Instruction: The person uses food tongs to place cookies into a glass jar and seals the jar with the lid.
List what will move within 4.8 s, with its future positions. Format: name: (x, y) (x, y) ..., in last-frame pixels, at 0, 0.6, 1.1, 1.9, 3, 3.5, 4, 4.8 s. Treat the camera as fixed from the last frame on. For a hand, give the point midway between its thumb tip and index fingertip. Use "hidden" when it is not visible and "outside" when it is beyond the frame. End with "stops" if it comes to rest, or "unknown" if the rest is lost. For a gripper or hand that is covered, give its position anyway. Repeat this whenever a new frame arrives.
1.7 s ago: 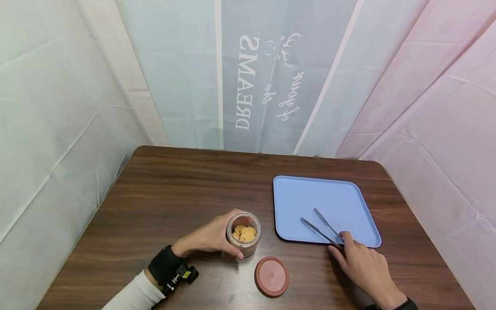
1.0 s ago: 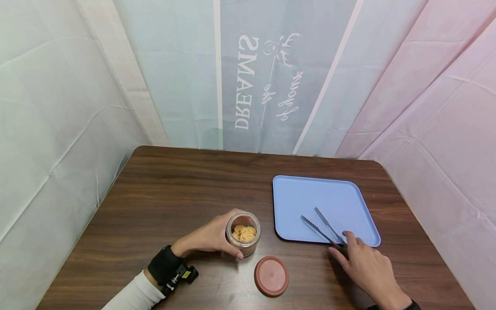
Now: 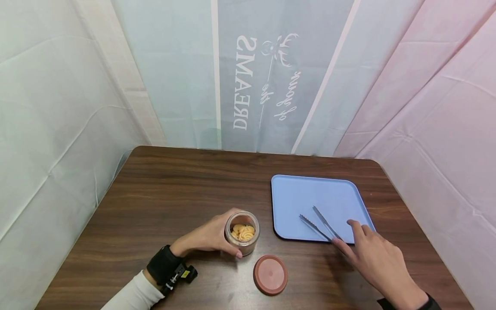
right hand: (349, 234) (337, 235) (326, 234) (302, 240) (279, 254) (269, 265) (263, 271) (260, 279)

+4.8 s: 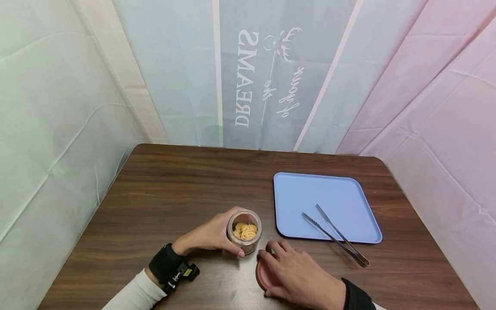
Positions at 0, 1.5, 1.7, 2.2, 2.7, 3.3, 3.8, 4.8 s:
round reddish-brown jar lid: (273, 273) (272, 271) (274, 268) (283, 253) (277, 235) (257, 225) (244, 228) (244, 227)
right hand: (262, 278) (266, 281) (269, 280) (277, 261) (270, 244) (252, 232) (240, 236) (238, 231)

